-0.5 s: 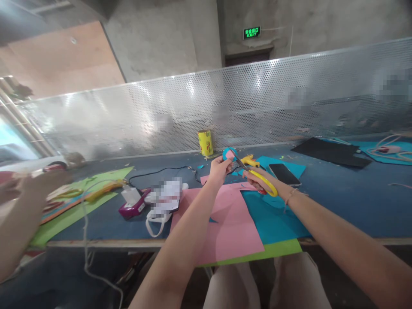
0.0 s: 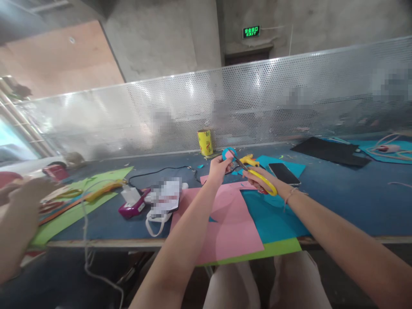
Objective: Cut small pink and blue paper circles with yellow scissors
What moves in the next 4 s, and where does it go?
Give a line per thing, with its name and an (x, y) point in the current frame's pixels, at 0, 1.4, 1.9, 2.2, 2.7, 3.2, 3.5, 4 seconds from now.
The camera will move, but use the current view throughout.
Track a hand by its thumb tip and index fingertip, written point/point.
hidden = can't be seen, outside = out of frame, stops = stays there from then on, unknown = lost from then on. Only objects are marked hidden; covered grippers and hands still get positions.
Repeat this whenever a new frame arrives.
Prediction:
yellow and red handled scissors: (252, 173) (253, 173) (254, 170) (256, 168) stops
small pink and blue paper circle: (229, 154) (229, 155) (228, 153) (232, 155) (240, 161) (240, 161) (241, 162) (241, 167)
left hand: (233, 157)/(229, 162) (236, 156)/(232, 159) (234, 155)/(230, 158) (237, 157)/(233, 160) (245, 163)/(242, 167) (245, 164)/(242, 168) (246, 165)/(243, 166) (247, 168)/(242, 169)
right hand: (239, 173)/(248, 179) (240, 171)/(246, 177) (244, 165)/(246, 177) (242, 165)/(249, 171) (243, 168)/(247, 164) (243, 168)/(249, 163) stops

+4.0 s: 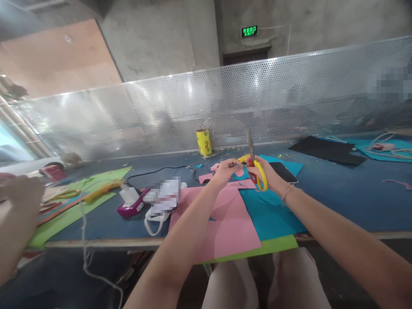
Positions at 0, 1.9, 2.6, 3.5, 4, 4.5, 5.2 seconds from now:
yellow and red handled scissors: (255, 165) (251, 173) stops
small pink and blue paper circle: (239, 166) (229, 160) (227, 156) (228, 154) stops
left hand: (245, 167)/(241, 168) (235, 159)/(229, 158) (233, 158)/(226, 156) (232, 155)/(226, 159) stops
right hand: (243, 169)/(247, 163) (238, 173)/(245, 173) (239, 173)/(248, 176) stops

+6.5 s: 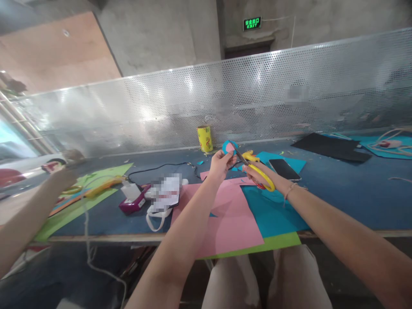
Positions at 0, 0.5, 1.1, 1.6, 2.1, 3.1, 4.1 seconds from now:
yellow and red handled scissors: (251, 168) (253, 167) (261, 159) (260, 158) (261, 159) (259, 161) (253, 168)
small pink and blue paper circle: (229, 148) (228, 147) (240, 153) (242, 155) (241, 158) (242, 162) (232, 156)
left hand: (235, 150)/(229, 155) (232, 150)/(227, 154) (246, 157)/(242, 158) (248, 159)/(243, 160) (249, 163)/(244, 162) (244, 166)/(242, 167) (239, 154)/(236, 156)
right hand: (239, 166)/(248, 174) (240, 167)/(249, 172) (245, 160)/(250, 157) (246, 160)/(250, 156) (245, 161)/(248, 157) (249, 166)/(251, 160) (242, 167)/(245, 168)

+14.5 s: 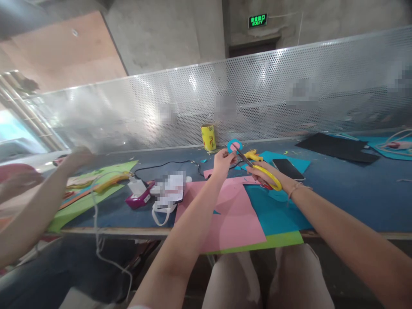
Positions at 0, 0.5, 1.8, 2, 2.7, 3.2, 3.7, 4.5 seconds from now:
right hand: (243, 168)/(254, 176) (243, 168)/(255, 177) (244, 165)/(250, 173) (247, 163)/(250, 173) (245, 164)/(251, 173) (244, 164)/(253, 174) (245, 164)/(250, 173) (247, 161)/(254, 174)

